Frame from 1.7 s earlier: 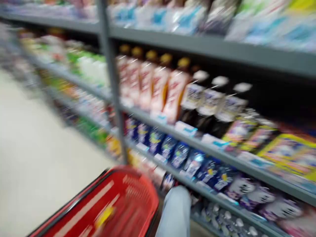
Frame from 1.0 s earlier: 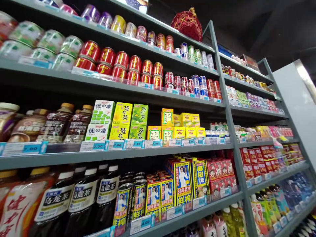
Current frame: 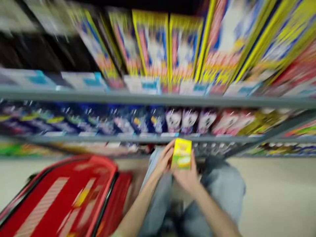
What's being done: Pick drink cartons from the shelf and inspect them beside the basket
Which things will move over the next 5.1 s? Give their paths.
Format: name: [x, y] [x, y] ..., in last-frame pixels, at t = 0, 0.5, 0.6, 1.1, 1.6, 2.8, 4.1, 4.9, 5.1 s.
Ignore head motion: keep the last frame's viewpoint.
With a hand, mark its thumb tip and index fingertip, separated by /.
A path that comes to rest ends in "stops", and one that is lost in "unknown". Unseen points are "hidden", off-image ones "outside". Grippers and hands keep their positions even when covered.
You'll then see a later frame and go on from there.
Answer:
yellow and green drink carton: [182, 153] [175, 152] [172, 154] [169, 159] [169, 162] [159, 163] [166, 153] [182, 151] [186, 150]
left hand: [176, 146]/[174, 142] [167, 149]/[167, 139] [165, 149]/[166, 139] [163, 149]/[168, 141] [164, 150]/[167, 144] [161, 146]/[165, 148] [157, 146]/[171, 145] [178, 167]/[175, 147] [179, 165]/[179, 153]
right hand: [190, 153]/[178, 152] [181, 143]/[171, 143] [177, 144]/[170, 144] [174, 147]/[169, 150] [169, 158]/[170, 151] [159, 170]/[164, 153] [158, 168]/[169, 145] [189, 144]/[179, 143] [195, 143]/[181, 144]

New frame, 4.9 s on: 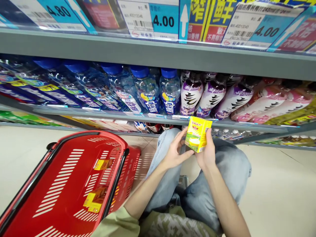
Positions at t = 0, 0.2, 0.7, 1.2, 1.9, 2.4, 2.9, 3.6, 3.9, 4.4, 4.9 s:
left hand: [193, 152]/[189, 129] [193, 149]/[194, 136] [193, 150]/[191, 145] [193, 149]/[191, 147] [192, 149]/[191, 147] [193, 149]/[191, 146] [193, 148]/[189, 145] [188, 140]/[189, 142] [179, 120]/[181, 115] [181, 116]/[182, 112] [182, 115]/[184, 113]

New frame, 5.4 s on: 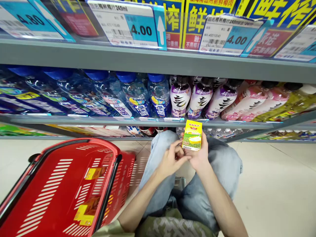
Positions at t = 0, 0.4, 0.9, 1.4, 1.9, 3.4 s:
yellow and green drink carton: [192, 135] [188, 136] [186, 139] [187, 141] [186, 137] [178, 136]
left hand: [189, 157]/[182, 141] [190, 157]/[178, 138] [184, 147]/[179, 139] [186, 152]/[181, 141] [188, 153]/[177, 139] [181, 149]/[167, 138]
right hand: [199, 130]/[188, 130] [191, 130]/[187, 131] [180, 145]/[188, 131] [182, 144]/[189, 131] [192, 133]/[187, 131] [195, 128]/[183, 124]

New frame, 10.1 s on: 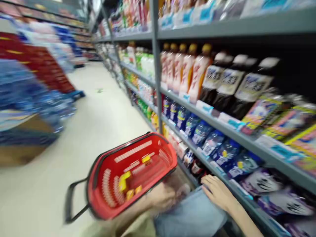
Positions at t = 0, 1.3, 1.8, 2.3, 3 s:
orange-yellow drink carton with white label: [138, 190] hidden [145, 168] [194, 178] [235, 218]
right hand: [207, 185]/[202, 183] [209, 191]/[210, 189] [209, 191]/[209, 189] [216, 182]/[207, 177] [229, 197]/[223, 196]

